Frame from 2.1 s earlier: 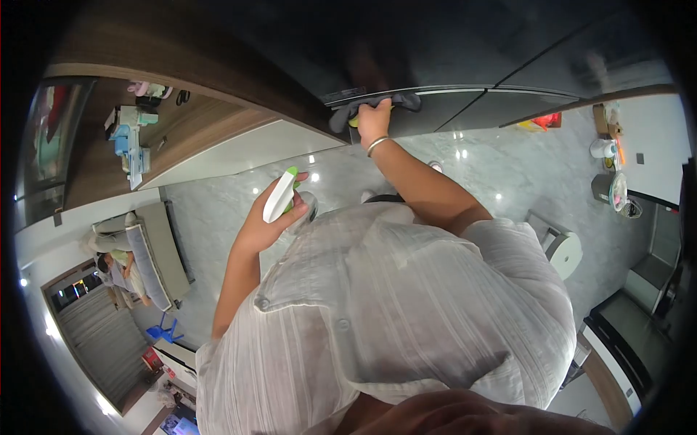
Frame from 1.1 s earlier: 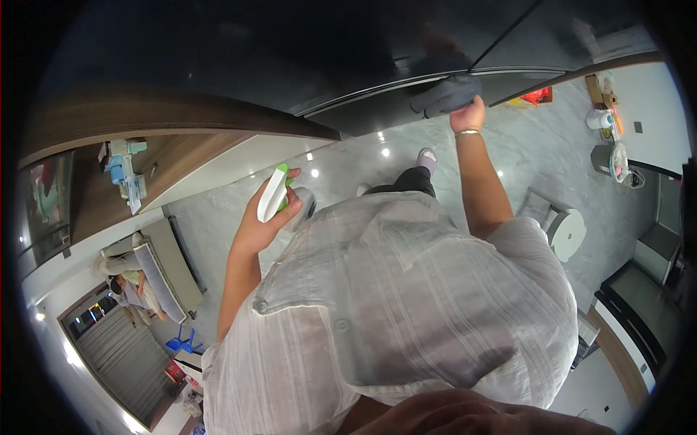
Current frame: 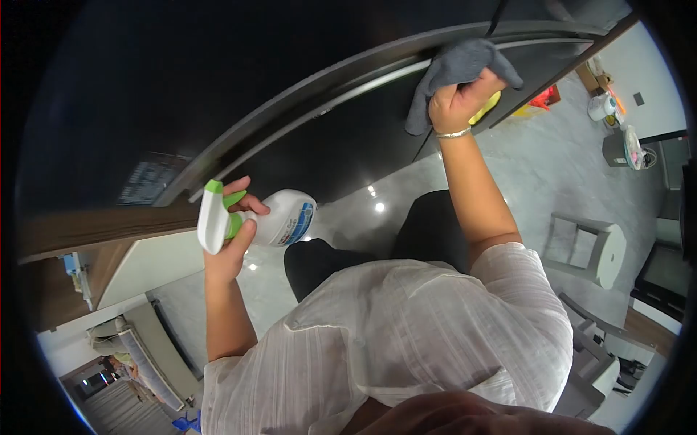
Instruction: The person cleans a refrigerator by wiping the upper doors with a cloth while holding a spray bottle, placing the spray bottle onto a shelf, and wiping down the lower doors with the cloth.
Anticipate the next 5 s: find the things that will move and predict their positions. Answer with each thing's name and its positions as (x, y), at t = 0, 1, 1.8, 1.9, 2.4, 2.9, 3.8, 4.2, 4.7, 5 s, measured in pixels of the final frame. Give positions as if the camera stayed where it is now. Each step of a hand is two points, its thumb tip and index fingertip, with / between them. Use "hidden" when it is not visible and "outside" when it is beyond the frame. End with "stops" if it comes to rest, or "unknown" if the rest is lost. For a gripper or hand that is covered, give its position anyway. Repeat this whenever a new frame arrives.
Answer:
white spray bottle with green trigger: (277, 217) (79, 307) (74, 233) (73, 233) (80, 266) stops
gray and yellow cleaning cloth: (460, 76) (346, 169) (351, 113) (290, 150) (395, 96) (294, 223) (433, 109) (451, 100) (434, 152) (478, 101)
right hand: (444, 70)/(462, 57) (335, 183)/(321, 176) (308, 147)/(298, 129) (269, 188)/(260, 179) (359, 122)/(350, 105) (272, 234)/(262, 232) (400, 100)/(423, 77) (437, 71)/(470, 49) (456, 141)/(447, 132) (497, 93)/(498, 83)

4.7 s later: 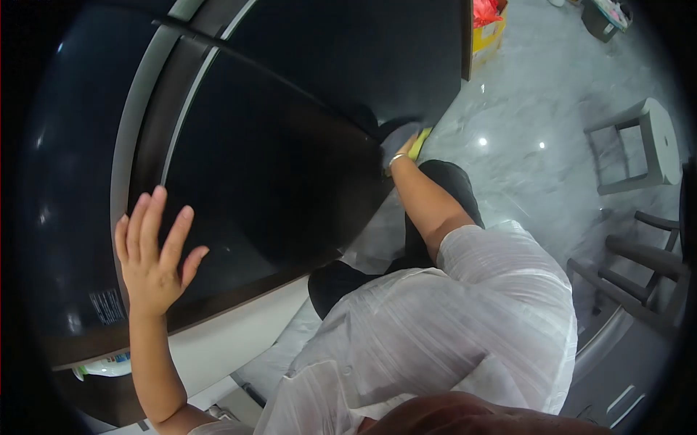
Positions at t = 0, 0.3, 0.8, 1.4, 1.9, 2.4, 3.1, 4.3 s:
gray and yellow cleaning cloth: (405, 141) (387, 58) (431, 81) (391, 1) (438, 106) outside (432, 112) outside
left hand: (192, 245)/(183, 206) (199, 237)/(175, 187) (193, 235)/(152, 186) (192, 233)/(151, 187) (186, 235)/(145, 189) (190, 234)/(143, 188) (198, 235)/(148, 186) (203, 232)/(154, 178)
right hand: (419, 115)/(409, 112) (396, 34)/(397, 22) (426, 67)/(427, 61) outside (446, 85)/(435, 80) outside (436, 95)/(427, 90) (299, 26)/outside

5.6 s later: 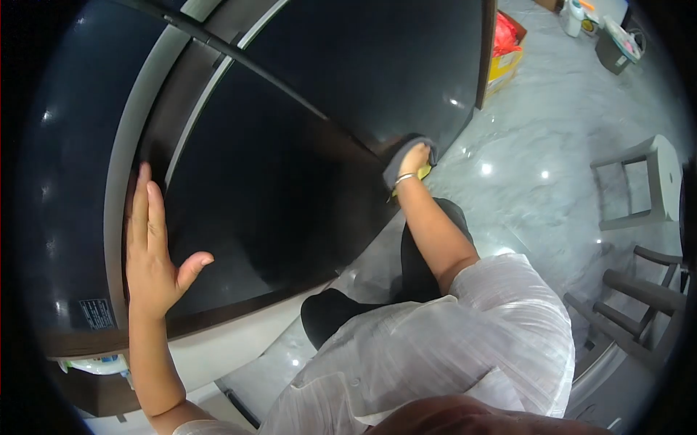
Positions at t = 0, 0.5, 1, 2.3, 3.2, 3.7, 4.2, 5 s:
gray and yellow cleaning cloth: (411, 160) outside (478, 50) outside (342, 35) outside (463, 39) (307, 55)
right hand: (419, 143)/(414, 143) outside (483, 15)/(487, 29) outside (287, 54)/(317, 32) outside (468, 18)/(482, 20) (279, 88)/(265, 54)

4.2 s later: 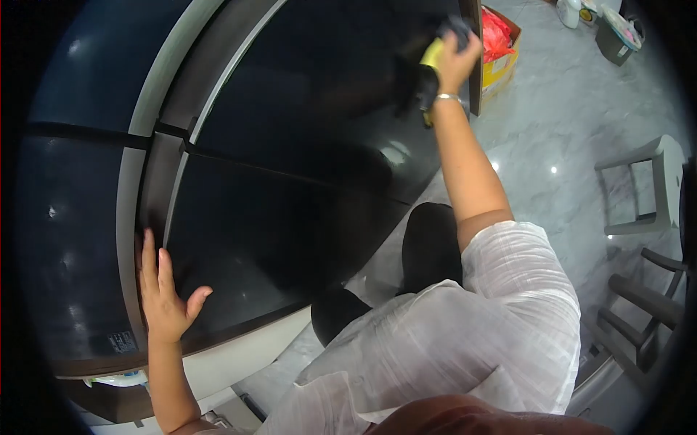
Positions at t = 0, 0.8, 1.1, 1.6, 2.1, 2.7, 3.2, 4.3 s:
gray and yellow cleaning cloth: (444, 54) (260, 127) (398, 139) (390, 110) (462, 87) (437, 165) (405, 182) (365, 196)
right hand: (447, 31)/(464, 31) (243, 158)/(218, 140) (385, 140)/(397, 123) (374, 99)/(387, 87) (460, 66)/(466, 65) (438, 151)/(435, 156) (411, 162)/(408, 166) (376, 188)/(379, 172)

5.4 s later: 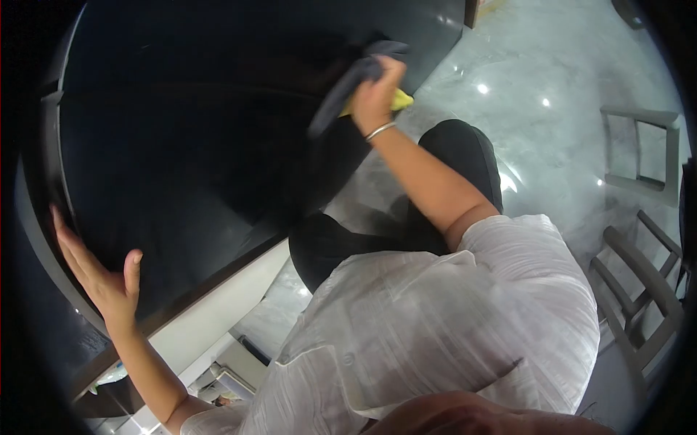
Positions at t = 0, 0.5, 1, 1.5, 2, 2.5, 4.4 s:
gray and yellow cleaning cloth: (359, 85) (147, 164) (360, 127) (190, 149) (362, 129) (380, 137) (280, 256)
left hand: (135, 244)/(59, 220) (136, 252)/(54, 228) (133, 253)/(61, 233) (125, 242)/(72, 211) (130, 251)/(80, 225) (138, 264)/(87, 238) (144, 319)/(101, 328)
right hand: (367, 79)/(373, 57) (135, 174)/(107, 169) (362, 116)/(373, 103) (164, 156)/(127, 141) (351, 123)/(374, 114) (382, 115)/(374, 112) (263, 237)/(260, 248)

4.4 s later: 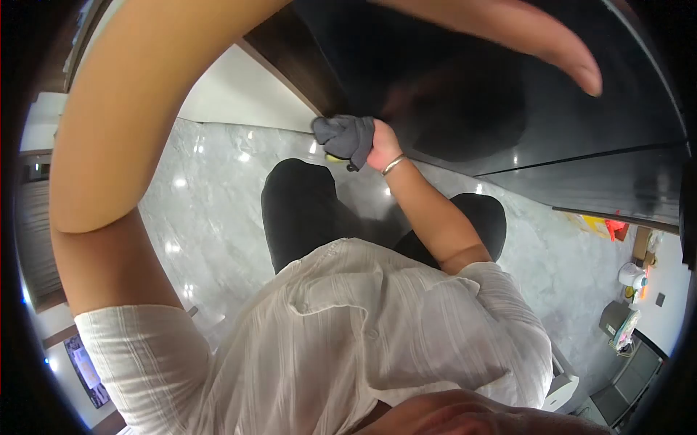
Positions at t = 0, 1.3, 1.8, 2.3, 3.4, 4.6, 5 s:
gray and yellow cleaning cloth: (345, 139) (285, 35) (676, 160) (363, 69) hidden hidden (446, 172)
right hand: (362, 111)/(341, 110) (329, 65)/(306, 39) (643, 128)/(670, 133) (344, 86)/(331, 70) (419, 168)/(412, 161) unknown

